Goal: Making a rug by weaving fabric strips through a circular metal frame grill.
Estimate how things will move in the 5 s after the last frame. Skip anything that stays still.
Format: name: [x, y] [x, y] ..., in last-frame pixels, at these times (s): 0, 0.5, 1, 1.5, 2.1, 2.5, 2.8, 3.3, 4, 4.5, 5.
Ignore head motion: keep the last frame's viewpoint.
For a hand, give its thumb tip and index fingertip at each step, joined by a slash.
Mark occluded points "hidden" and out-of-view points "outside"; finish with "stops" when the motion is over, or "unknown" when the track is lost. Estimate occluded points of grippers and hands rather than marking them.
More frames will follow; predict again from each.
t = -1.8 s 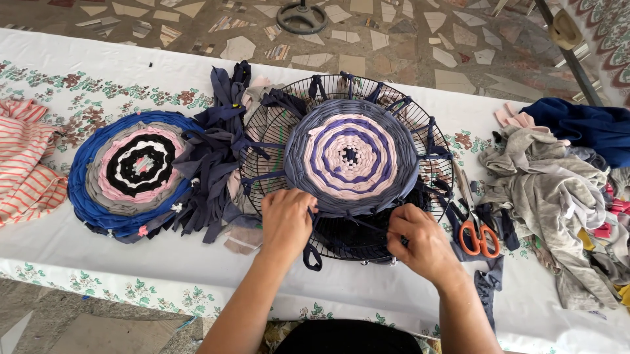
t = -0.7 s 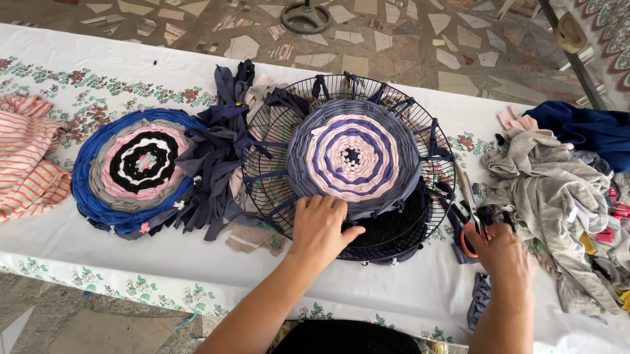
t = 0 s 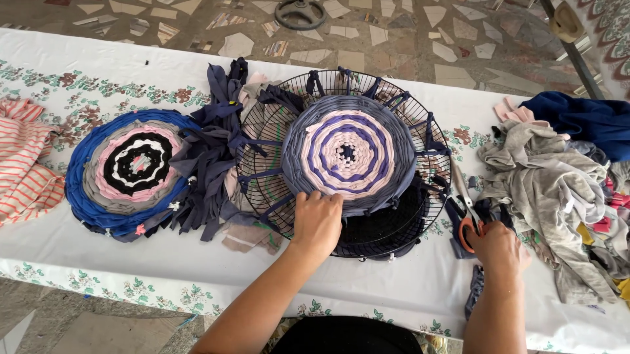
orange-handled scissors: [471, 213] [477, 199] [384, 243] [365, 241] [352, 230] [361, 253] [353, 237] [349, 228] [513, 215] [406, 243] [357, 225]
thin navy fabric strip: hidden hidden hidden hidden hidden hidden [335, 199] [334, 199] [454, 217] [448, 256] [448, 256]
left hand: [333, 214]/[334, 206] [331, 211]/[327, 210] [334, 189]/[333, 185] [336, 188]/[333, 186] [332, 194]/[333, 189] [323, 187]/[325, 182] [328, 194]/[331, 187] [327, 196]/[330, 191] [451, 272]/[448, 260] [304, 217]/[298, 217] [304, 235]/[308, 236]
right hand: [465, 232]/[486, 232] [473, 215]/[476, 214] [413, 256]/[380, 284] [399, 245]/[363, 288] [378, 237]/[353, 270] [401, 258]/[360, 300] [383, 244]/[350, 283] [378, 236]/[346, 272] [534, 238]/[480, 237] [408, 265]/[413, 268] [352, 247]/[364, 230]

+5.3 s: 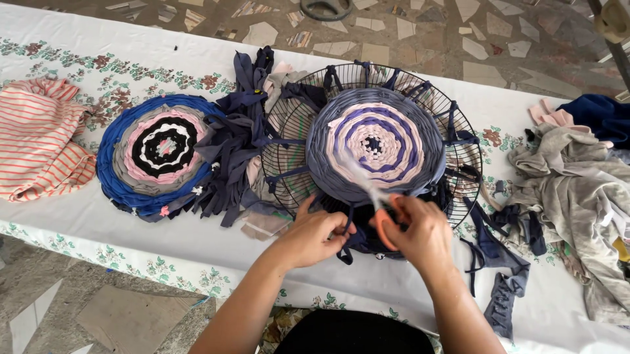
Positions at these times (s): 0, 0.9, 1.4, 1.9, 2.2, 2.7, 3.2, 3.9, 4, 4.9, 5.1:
orange-handled scissors: [377, 200] [403, 170] [403, 170] [403, 170] [403, 170] [403, 170] [403, 170] [411, 174] [419, 172] [396, 229] [395, 226]
long navy fabric strip: [345, 250] [380, 248] [464, 219] [373, 233] [376, 219] [410, 221] [381, 250] [366, 278] [372, 281] [333, 277] [355, 215]
left hand: [341, 241]/[346, 238] [361, 251]/[378, 220] [358, 248]/[377, 234] [364, 235]/[380, 218] [361, 225]/[375, 190] [378, 253]/[378, 249] [380, 248]/[377, 247] [361, 223]/[361, 218] [367, 222]/[365, 215] [362, 220]/[360, 208] [364, 224]/[352, 222]
right hand: [379, 223]/[393, 207] [407, 232]/[409, 237] [580, 201]/[568, 208] [439, 225]/[434, 229] [370, 239]/[365, 241] [459, 193]/[417, 177] [377, 269]/[368, 264] [412, 197]/[430, 180] [423, 202]/[441, 190] [402, 263]/[427, 224] [404, 260]/[425, 227]

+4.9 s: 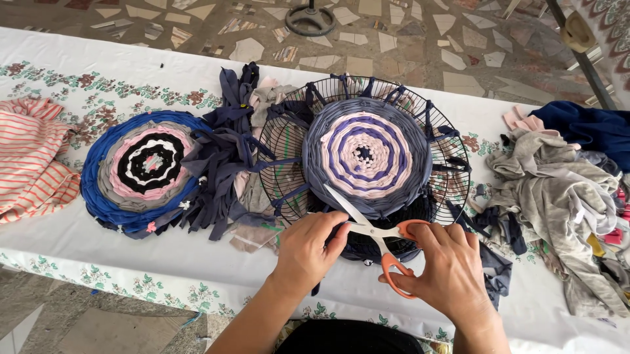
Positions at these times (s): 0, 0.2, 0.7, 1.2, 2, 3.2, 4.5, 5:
orange-handled scissors: [377, 233] [376, 231] [384, 233] [384, 230] [504, 204] [388, 183] [389, 171] [389, 167]
long navy fabric strip: [319, 283] [339, 222] [324, 265] [317, 272] [403, 308] [470, 275] stops
left hand: [346, 227]/[343, 215] [348, 230]/[337, 229] [356, 217]/[362, 218] [357, 223]/[362, 229] [467, 291]/[465, 286] [356, 202]/[354, 198] [361, 196]/[360, 194] [361, 212]/[353, 208]
right hand: [387, 267]/[409, 228] [389, 264]/[407, 231] [393, 267]/[411, 253] [381, 264]/[406, 230] [491, 224]/[506, 238] [369, 208]/[386, 203] [366, 199]/[374, 191] [370, 194]/[380, 185]

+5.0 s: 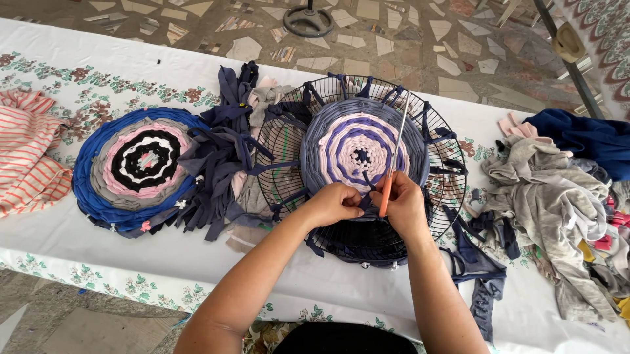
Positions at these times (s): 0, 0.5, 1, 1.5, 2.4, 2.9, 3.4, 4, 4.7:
orange-handled scissors: [391, 169] [386, 165] [389, 159] [430, 231] [411, 233] [392, 215] [390, 214] [395, 215] [409, 250]
left hand: [360, 214]/[352, 209] [361, 210]/[350, 205] [376, 206]/[371, 204] [368, 193]/[367, 186] [375, 189]/[358, 180] [380, 195]/[369, 186] [383, 193]/[368, 186] [379, 189]/[366, 183] [359, 173]/[355, 173]
right hand: [370, 196]/[380, 187] [367, 189]/[376, 183] [375, 188]/[378, 179] [426, 246]/[450, 243] [413, 259]/[437, 239] [391, 234]/[420, 226] [383, 238]/[415, 224] [391, 239]/[421, 220] [411, 258]/[418, 282]

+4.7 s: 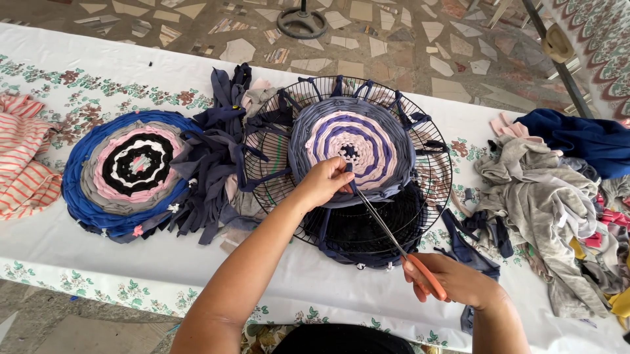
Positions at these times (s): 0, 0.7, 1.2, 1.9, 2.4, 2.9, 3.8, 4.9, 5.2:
orange-handled scissors: [402, 252] [394, 246] [386, 246] [385, 246] [382, 245] stops
left hand: [352, 175]/[349, 175] [353, 170]/[350, 175] [348, 169]/[351, 172] [351, 172]/[353, 175] [353, 176]/[355, 175] [354, 167]/[360, 174] [353, 164]/[350, 160] [357, 173]/[356, 158] [357, 175]/[358, 167]
right hand: [404, 260]/[412, 284] [397, 255]/[403, 280] [387, 257]/[390, 277] [387, 257]/[388, 276] [384, 256]/[386, 279] [380, 259]/[380, 275] stops

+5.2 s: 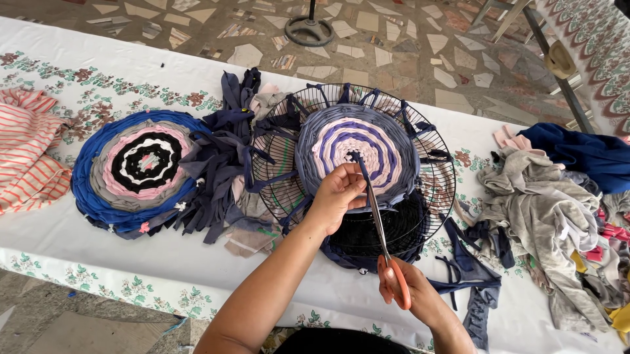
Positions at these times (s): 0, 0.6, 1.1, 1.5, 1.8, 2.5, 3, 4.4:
orange-handled scissors: [384, 249] [385, 247] [385, 246] [383, 246] [383, 244] [384, 243] [386, 236] [384, 236]
left hand: [363, 182]/[364, 174] [366, 185]/[372, 184] [370, 189]/[370, 185] [369, 188]/[370, 189] [371, 189]/[371, 190] [369, 190]/[369, 191] [374, 197]/[373, 197] [377, 199]/[376, 203]
right hand: [384, 267]/[382, 281] [384, 264]/[383, 278] [385, 261]/[376, 274] [382, 261]/[373, 273] [383, 258]/[374, 274] [384, 255]/[382, 273] [391, 249]/[384, 272] [385, 247]/[377, 266]

